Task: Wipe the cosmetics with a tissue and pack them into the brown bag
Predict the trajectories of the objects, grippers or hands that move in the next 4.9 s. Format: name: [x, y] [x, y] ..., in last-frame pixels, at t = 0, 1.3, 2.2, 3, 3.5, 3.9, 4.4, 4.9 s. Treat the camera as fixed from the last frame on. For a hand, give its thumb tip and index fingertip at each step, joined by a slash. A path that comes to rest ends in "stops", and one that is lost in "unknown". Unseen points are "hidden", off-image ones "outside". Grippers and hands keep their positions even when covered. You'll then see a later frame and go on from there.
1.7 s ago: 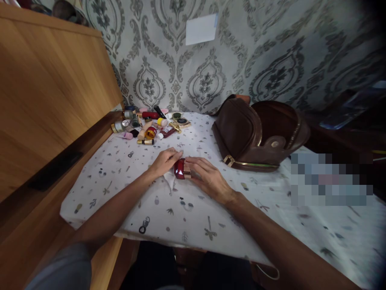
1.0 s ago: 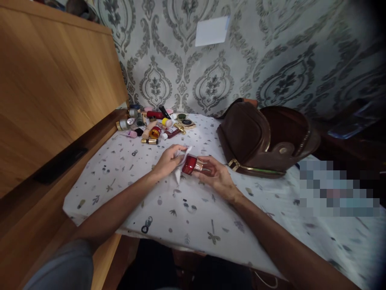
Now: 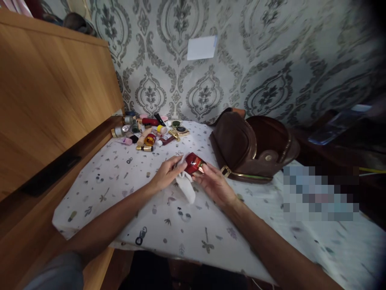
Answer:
red jar with gold lid: [194, 164] [287, 107] hidden hidden hidden hidden hidden hidden
white tissue: [185, 184] [242, 150] [241, 160] [237, 160] [196, 172] [184, 165] [172, 162] [172, 163]
left hand: [187, 163]/[191, 159] [257, 135]/[268, 131] [253, 139]/[263, 133] [250, 139]/[255, 130] [195, 181]/[199, 170] [179, 165]/[181, 167] [171, 160]/[169, 165] [171, 159]/[170, 166]
right hand: [203, 164]/[196, 162] [299, 101]/[294, 102] [234, 130]/[237, 131] unknown

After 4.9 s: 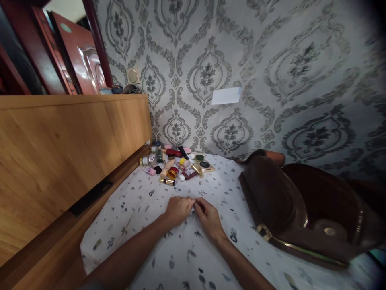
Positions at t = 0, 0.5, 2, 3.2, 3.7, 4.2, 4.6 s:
white tissue: [193, 206] [193, 207] hidden [182, 203] [193, 198] [191, 196] [202, 210]
frosted jar with gold lid: [144, 161] [144, 161] [150, 170] [192, 215] [196, 219] [198, 215] [204, 219]
left hand: [193, 200]/[190, 207] [193, 201]/[190, 208] [151, 176]/[149, 168] [182, 203]/[186, 202] [195, 192]/[195, 196] [192, 195]/[195, 199] [208, 221]/[208, 204]
right hand: [194, 203]/[191, 204] [193, 203]/[190, 204] [191, 204]/[189, 202] [191, 228]/[195, 208] [193, 232]/[196, 209] [193, 228]/[198, 206] [197, 226]/[200, 212]

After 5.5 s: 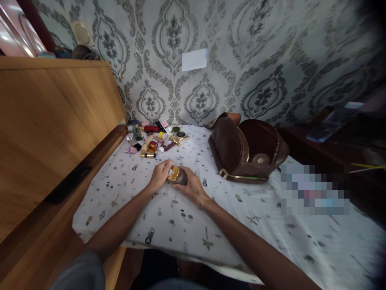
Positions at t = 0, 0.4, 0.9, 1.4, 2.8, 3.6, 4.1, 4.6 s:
white tissue: hidden hidden [172, 169] hidden [167, 175] [170, 166] [168, 161] [174, 165]
frosted jar with gold lid: [177, 176] [180, 170] [179, 175] [181, 169] [177, 169] [181, 167] [179, 168] [184, 166]
left hand: [172, 159]/[169, 170] [185, 174]/[180, 169] [172, 161]/[170, 171] [182, 169]/[180, 162] [178, 168]/[180, 171] [176, 164]/[175, 160] [171, 160]/[175, 159] [174, 163]/[180, 157]
right hand: [174, 184]/[176, 167] [178, 179]/[181, 168] [173, 184]/[177, 168] [177, 178]/[183, 164] [178, 176]/[181, 160] [179, 172]/[187, 166] [183, 169]/[184, 166] [189, 165]/[190, 165]

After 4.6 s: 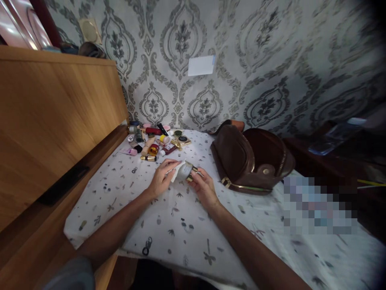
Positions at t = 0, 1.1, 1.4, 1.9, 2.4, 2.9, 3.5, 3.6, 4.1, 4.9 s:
white tissue: [177, 171] [176, 180] [174, 173] [180, 187] [176, 186] [179, 187] [180, 187] [180, 187] [178, 183] hidden
frosted jar with gold lid: [187, 172] [191, 174] [185, 177] [187, 178] [277, 115] hidden hidden hidden hidden hidden
left hand: [177, 168]/[183, 162] [181, 173]/[178, 173] [175, 168]/[178, 166] [180, 184]/[183, 190] [178, 177]/[175, 181] [182, 178]/[177, 183] [182, 178]/[177, 183] [181, 177]/[177, 182] [179, 177]/[180, 180] [131, 127]/[132, 126]
right hand: [192, 171]/[193, 171] [187, 178]/[189, 164] [183, 182]/[190, 160] [183, 184]/[190, 159] [280, 114]/[296, 101] [239, 146]/[242, 145] [243, 142]/[247, 142] [249, 136]/[251, 137] [186, 178]/[197, 188] [174, 171]/[184, 181]

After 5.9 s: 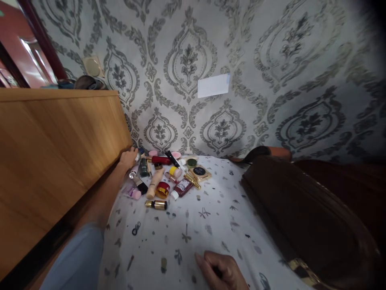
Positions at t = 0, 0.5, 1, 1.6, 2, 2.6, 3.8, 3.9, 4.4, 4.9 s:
white tissue: hidden [173, 256] outside hidden hidden outside [212, 263] [222, 278] outside outside
frosted jar with gold lid: hidden [192, 243] [217, 284] outside outside outside outside outside outside outside
left hand: [134, 161]/[137, 152] [181, 247]/[189, 220] outside [238, 269]/[232, 268] unknown
right hand: [196, 253]/[216, 276] [195, 264]/[195, 221] outside/[212, 250] outside/[224, 264] outside/[239, 286] outside/[224, 262] outside/[221, 277] outside/[222, 274] outside/[241, 237] outside/[239, 232]

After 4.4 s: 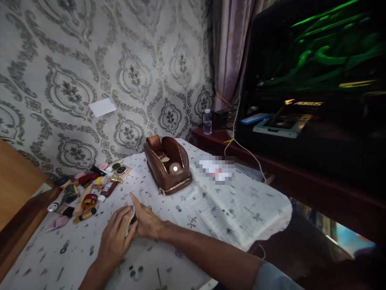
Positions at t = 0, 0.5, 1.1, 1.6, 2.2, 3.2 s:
white tissue: [130, 225] [122, 216] [125, 216] [121, 215] [113, 212] [118, 230]
frosted jar with gold lid: [128, 221] [131, 218] [131, 215] [131, 213] [120, 219] [124, 210]
left hand: [134, 222]/[135, 213] [126, 208]/[129, 212] [135, 223]/[127, 212] [125, 217]/[124, 215] [106, 210]/[122, 213] [114, 203]/[128, 211]
right hand: [127, 238]/[128, 193] [124, 237]/[129, 191] [130, 232]/[125, 199] [122, 230]/[123, 204] [120, 223]/[122, 208] [128, 217]/[120, 207]

